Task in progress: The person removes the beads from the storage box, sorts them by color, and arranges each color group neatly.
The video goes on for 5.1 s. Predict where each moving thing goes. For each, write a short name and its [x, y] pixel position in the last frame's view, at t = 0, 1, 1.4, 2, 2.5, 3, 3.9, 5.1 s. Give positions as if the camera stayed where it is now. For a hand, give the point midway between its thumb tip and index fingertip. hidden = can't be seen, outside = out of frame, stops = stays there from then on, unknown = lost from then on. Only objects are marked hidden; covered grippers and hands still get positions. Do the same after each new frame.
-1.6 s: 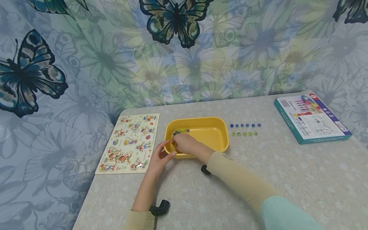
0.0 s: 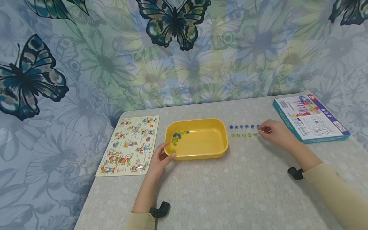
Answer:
green glass bead: hidden hidden hidden hidden hidden [174, 151] [198, 134] [266, 133]
right hand: [253, 131] [255, 134] [244, 125] [200, 142] [174, 152] [168, 155] [194, 137] [261, 134]

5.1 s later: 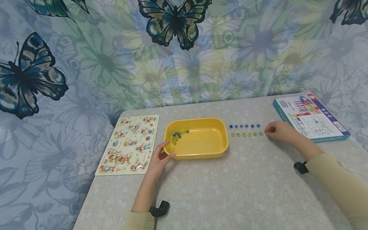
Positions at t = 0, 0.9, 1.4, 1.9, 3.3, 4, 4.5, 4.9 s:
green glass bead: hidden hidden hidden hidden hidden [186, 131] [251, 119] [274, 130]
right hand: [261, 134] [245, 120] [198, 134] [176, 142] [169, 144] [183, 134] [245, 120] [268, 131]

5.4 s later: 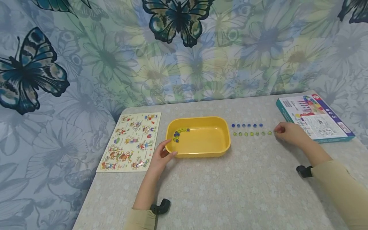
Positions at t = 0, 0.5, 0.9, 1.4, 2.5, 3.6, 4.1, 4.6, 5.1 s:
blue glass bead: hidden hidden hidden hidden hidden [175, 137] [223, 116] [267, 119] [267, 124]
right hand: [269, 134] [269, 133] [258, 122] [206, 130] [172, 142] [171, 137] [217, 117] [261, 120] [261, 126]

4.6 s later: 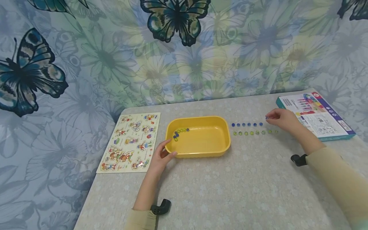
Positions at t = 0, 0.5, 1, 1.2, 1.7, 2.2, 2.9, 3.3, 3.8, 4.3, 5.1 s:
green glass bead: hidden hidden hidden hidden hidden hidden hidden hidden hidden [174, 137] [222, 123]
right hand: [261, 119] [261, 125] [261, 124] [262, 118] [218, 123] [177, 139] [171, 140] [172, 141] [172, 141] [169, 139] [216, 124]

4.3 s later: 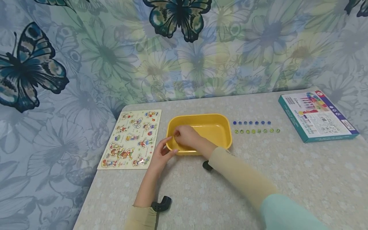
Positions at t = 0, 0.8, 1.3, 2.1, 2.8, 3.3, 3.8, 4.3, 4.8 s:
green glass bead: [175, 135] [224, 121] [238, 134] [237, 138] stops
right hand: [170, 136] [217, 122] [233, 136] [232, 139] [229, 128] [192, 139] [172, 141] stops

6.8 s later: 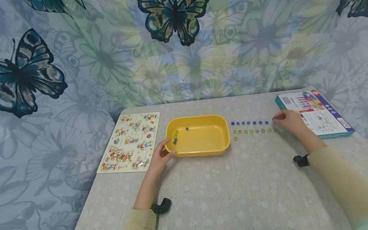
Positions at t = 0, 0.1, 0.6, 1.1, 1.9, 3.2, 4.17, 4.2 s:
blue glass bead: [174, 143] [174, 143] [174, 143] [174, 143] [174, 143] [174, 143] [192, 128] [195, 126]
right hand: [268, 119] [269, 121] [267, 123] [268, 122] [216, 122] [170, 144] [188, 129] [190, 128]

